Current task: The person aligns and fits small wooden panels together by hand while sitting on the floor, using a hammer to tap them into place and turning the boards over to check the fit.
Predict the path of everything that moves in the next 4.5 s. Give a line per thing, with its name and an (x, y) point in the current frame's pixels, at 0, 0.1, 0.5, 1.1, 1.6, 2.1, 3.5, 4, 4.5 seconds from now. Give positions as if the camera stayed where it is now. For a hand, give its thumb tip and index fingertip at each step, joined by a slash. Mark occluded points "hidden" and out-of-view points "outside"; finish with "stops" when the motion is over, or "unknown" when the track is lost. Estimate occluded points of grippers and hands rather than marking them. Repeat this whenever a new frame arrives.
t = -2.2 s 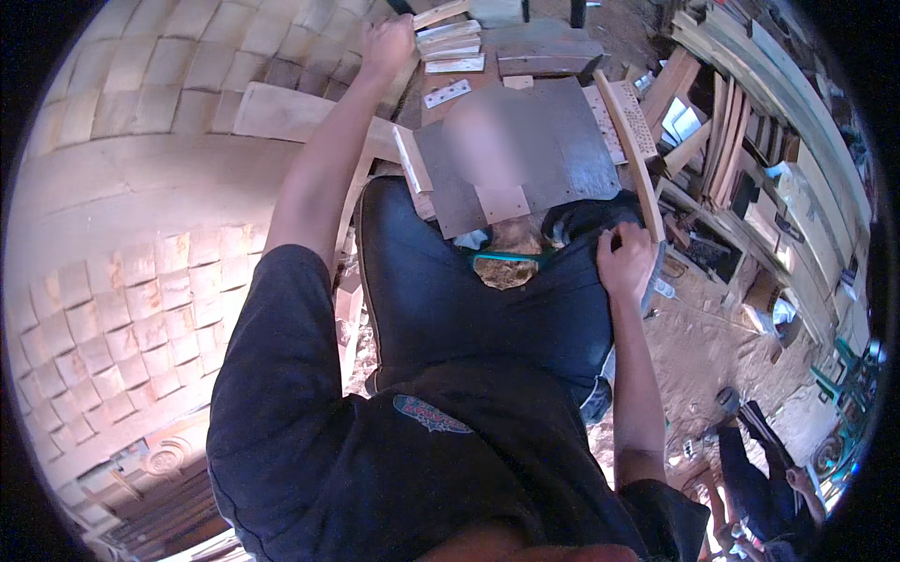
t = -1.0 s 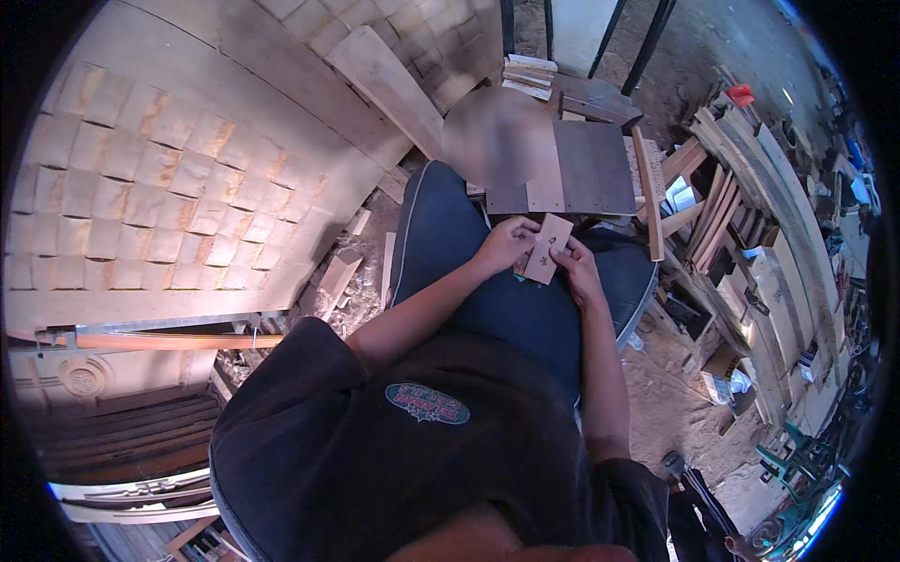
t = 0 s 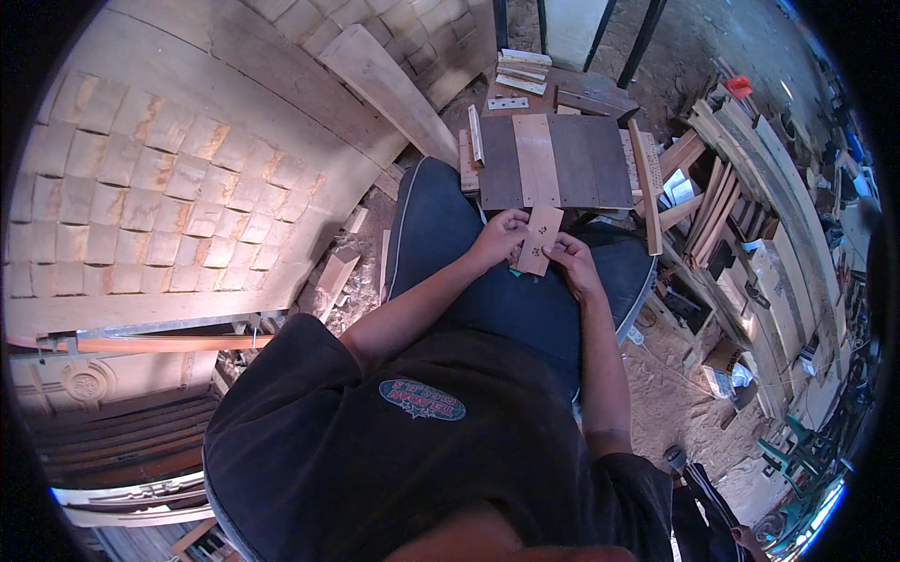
small wooden panel with marks: (539, 240) (539, 241) (537, 241) (534, 242) (522, 239) (518, 236) (524, 232) (491, 215) (473, 202)
left hand: (531, 228)/(530, 222) (535, 230)/(533, 222) (535, 232)/(534, 221) (531, 231)/(531, 218) (522, 220)/(532, 220) (511, 207)/(536, 223) (517, 214)/(516, 211) (484, 197)/(498, 201) (476, 189)/(478, 188)
right hand: (546, 247)/(542, 240) (545, 248)/(542, 240) (543, 250)/(541, 242) (541, 250)/(538, 244) (544, 248)/(535, 233) (544, 251)/(535, 234) (525, 266)/(537, 242) (526, 265)/(527, 240) (530, 259)/(527, 238)

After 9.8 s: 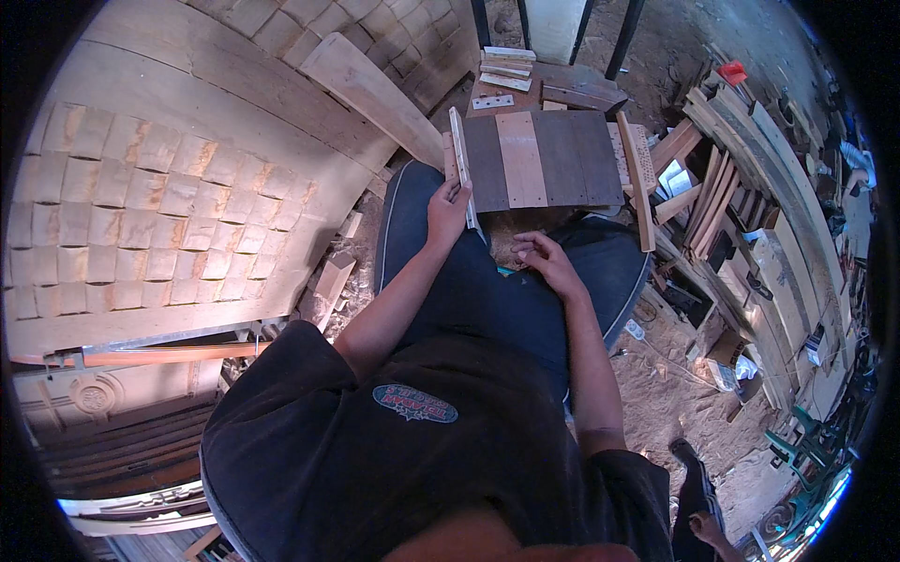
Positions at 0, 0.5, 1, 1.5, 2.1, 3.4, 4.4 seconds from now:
small wooden panel with marks: (468, 195) (467, 196) (469, 196) (468, 197) (481, 224) (523, 128) (489, 114)
left hand: (468, 182)/(463, 176) (467, 183)/(462, 176) (469, 184)/(462, 175) (468, 185)/(461, 176) (481, 215)/(481, 213) (434, 119)/(438, 117) (445, 91)/(477, 96)
right hand: (521, 254)/(515, 239) (519, 254)/(514, 239) (520, 254)/(514, 239) (520, 254)/(514, 239) (523, 254)/(521, 232) (540, 138)/(551, 129) (510, 115)/(510, 103)

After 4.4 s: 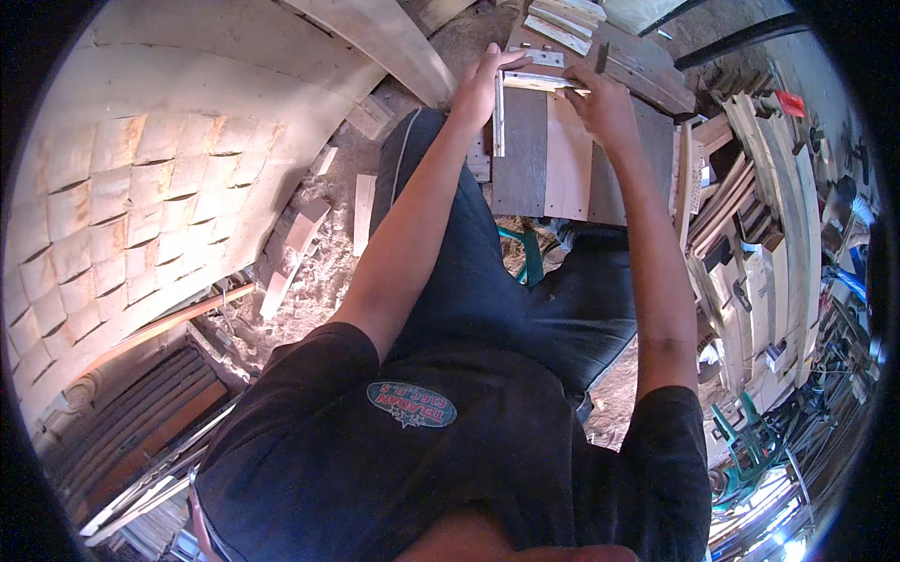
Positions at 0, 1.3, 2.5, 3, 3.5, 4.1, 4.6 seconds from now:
left hand: (492, 42)/(528, 53) (503, 57)/(526, 58) (505, 58)/(524, 64) (508, 60)/(526, 64) (509, 59)/(525, 64) (509, 59)/(524, 64) (491, 47)/(521, 58)
right hand: (565, 88)/(569, 74) (569, 96)/(571, 77) (577, 95)/(576, 76) (579, 99)/(580, 82) (576, 99)/(579, 81) (577, 99)/(580, 83) (603, 96)/(597, 70)

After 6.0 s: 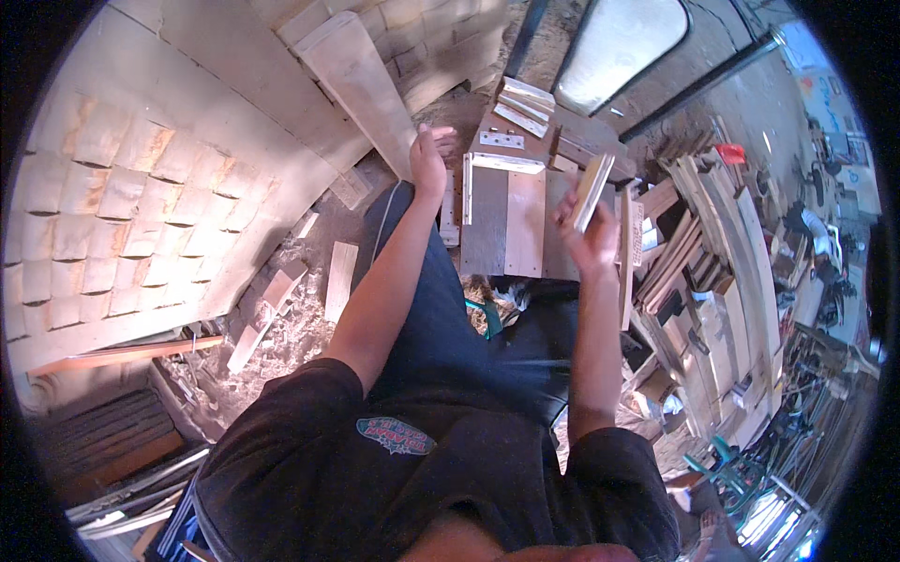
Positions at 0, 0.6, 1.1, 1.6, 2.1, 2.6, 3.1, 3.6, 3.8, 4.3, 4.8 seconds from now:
small tan wooden panel: (591, 192) (517, 327) (523, 299) (573, 243) (568, 174) (561, 173) stops
left hand: (419, 127)/(449, 132) (506, 313)/(509, 299) (513, 313)/(514, 300) (455, 186)/(453, 175) (469, 163)/(465, 143) (474, 162)/(467, 145) stops
right hand: (591, 191)/(568, 178) (527, 292)/(500, 305) (530, 291)/(511, 282) (570, 250)/(579, 241) (583, 177)/(584, 164) (575, 173)/(572, 161) stops

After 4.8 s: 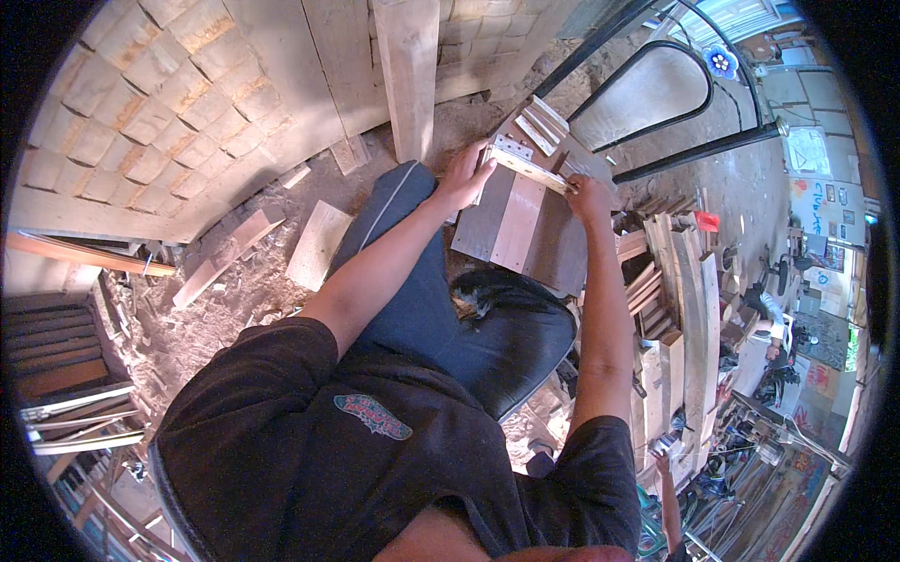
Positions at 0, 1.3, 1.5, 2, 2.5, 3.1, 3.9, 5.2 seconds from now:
small wooden panel with marks: (517, 164) (529, 173) (529, 173) (529, 173) (529, 173) (515, 160) (468, 144) (577, 153)
small pale wooden panel: (478, 176) (487, 180) (487, 180) (487, 180) (487, 180) (471, 169) (439, 190) (505, 155)
small tan wooden panel: (560, 185) (580, 196) stops
left hand: (493, 159)/(486, 141) (457, 144)/(452, 132) (454, 198)/(418, 116) unknown
right hand: (568, 192)/(569, 182) (558, 317)/(567, 309) (556, 316)/(563, 311) (553, 315)/(555, 310) (552, 314)/(552, 311) (552, 312)/(552, 309) (574, 227)/(592, 216) (537, 344)/(543, 336)

